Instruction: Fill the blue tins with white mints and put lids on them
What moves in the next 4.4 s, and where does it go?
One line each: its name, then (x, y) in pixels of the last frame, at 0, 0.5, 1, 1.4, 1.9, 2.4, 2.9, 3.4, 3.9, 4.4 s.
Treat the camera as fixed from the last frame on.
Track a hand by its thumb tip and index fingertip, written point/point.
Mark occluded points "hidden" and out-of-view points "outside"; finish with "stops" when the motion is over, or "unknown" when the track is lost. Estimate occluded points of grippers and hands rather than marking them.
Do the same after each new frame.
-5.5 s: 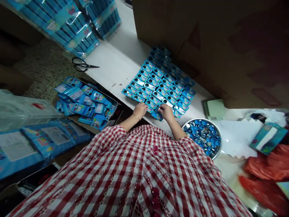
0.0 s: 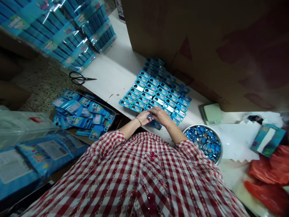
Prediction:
handful of small round blue lids: hidden hidden hidden hidden hidden hidden hidden hidden (211, 149) (174, 125)
left hand: (151, 112)/(152, 112) (152, 110)/(154, 108) (148, 103)/(152, 104) (148, 100)/(154, 101) (143, 101)/(147, 101) (148, 108)/(151, 109) (155, 111)/(156, 112) (171, 119)/(172, 120) (184, 128)/(186, 133) (179, 117)/(184, 120)
right hand: (153, 114)/(148, 111) (168, 101)/(169, 98) (165, 100)/(167, 98) (153, 111)/(153, 110) (170, 97)/(171, 95) (170, 96)/(171, 93) (192, 121)/(198, 117) (193, 147)/(197, 142) (212, 146)/(210, 142) (177, 125)/(173, 120)

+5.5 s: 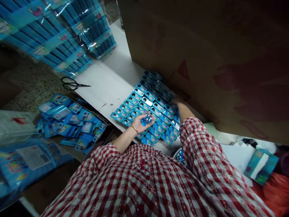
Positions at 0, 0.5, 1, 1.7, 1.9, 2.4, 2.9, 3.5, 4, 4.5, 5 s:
handful of small round blue lids: (146, 121) (148, 117) (151, 117) (145, 118) (143, 119) (141, 119) (142, 119) (141, 116) (144, 119) (142, 118) (143, 116)
left hand: (147, 115)/(150, 112) (150, 112)/(151, 110) (152, 113)/(154, 111) (147, 112)/(149, 110) (145, 113)/(147, 111) (143, 113)/(144, 111) (143, 113)/(145, 110) (144, 109)/(146, 107) (149, 113)/(151, 111) (147, 112)/(145, 111) (146, 108)/(146, 108)

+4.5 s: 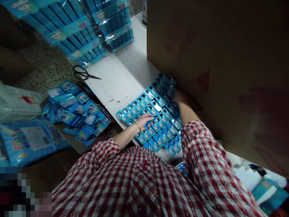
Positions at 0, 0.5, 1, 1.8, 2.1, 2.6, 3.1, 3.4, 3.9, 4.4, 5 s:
handful of small round blue lids: (148, 124) (150, 121) (147, 119) (151, 123) (152, 125) (153, 126) (149, 125) (148, 125) (145, 124) (141, 125) (141, 126)
left hand: (155, 118)/(152, 116) (154, 114)/(154, 114) (149, 112)/(152, 112) (152, 114)/(153, 118) (154, 113)/(154, 119) (157, 116)/(157, 119) (152, 113)/(154, 118) (151, 113)/(151, 117) (145, 115)/(148, 118) (142, 116)/(147, 117) (143, 120)/(148, 119)
right hand: (170, 98)/(173, 96) (162, 110)/(161, 110) (168, 107)/(171, 102) (153, 119)/(150, 119) (155, 119)/(150, 117) (156, 122)/(154, 121) (164, 110)/(166, 107) (161, 111)/(161, 109) (162, 115)/(164, 111) (153, 116)/(152, 113) (158, 121)/(159, 118)

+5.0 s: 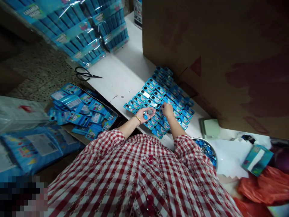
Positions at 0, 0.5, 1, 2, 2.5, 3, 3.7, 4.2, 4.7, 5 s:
handful of small round blue lids: (148, 114) (144, 112) (140, 113) (137, 117) (137, 112) (135, 111) (135, 112) hidden hidden hidden
left hand: (149, 108)/(153, 107) (145, 105)/(150, 104) (140, 104)/(147, 106) (142, 109)/(148, 111) (141, 104)/(147, 104) (140, 106)/(144, 104) (139, 105)/(145, 106) (133, 103)/(139, 106) (137, 108)/(141, 109) (146, 121)/(148, 122)
right hand: (162, 108)/(162, 106) (161, 108)/(163, 103) (161, 107)/(163, 103) (159, 110)/(160, 108) (153, 108)/(154, 107) (155, 113)/(154, 112) (151, 113)/(152, 108) (151, 117)/(150, 116) (151, 118)/(154, 115) (188, 151)/(198, 156)

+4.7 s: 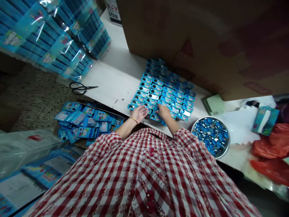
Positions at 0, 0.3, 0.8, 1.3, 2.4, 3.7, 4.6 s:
handful of small round blue lids: hidden hidden (213, 140) (185, 132) (139, 114) (138, 113) (129, 112)
left hand: (141, 105)/(145, 105) (153, 115)/(155, 116) (172, 128)/(174, 130) (186, 124)/(193, 130) (141, 107)/(141, 111) (139, 106)/(140, 109) (129, 105)/(132, 108)
right hand: (156, 111)/(158, 107) (199, 131)/(210, 133) (212, 137)/(211, 136) (188, 134)/(185, 131) (166, 115)/(166, 117) (140, 112)/(139, 112) (135, 108)/(135, 106)

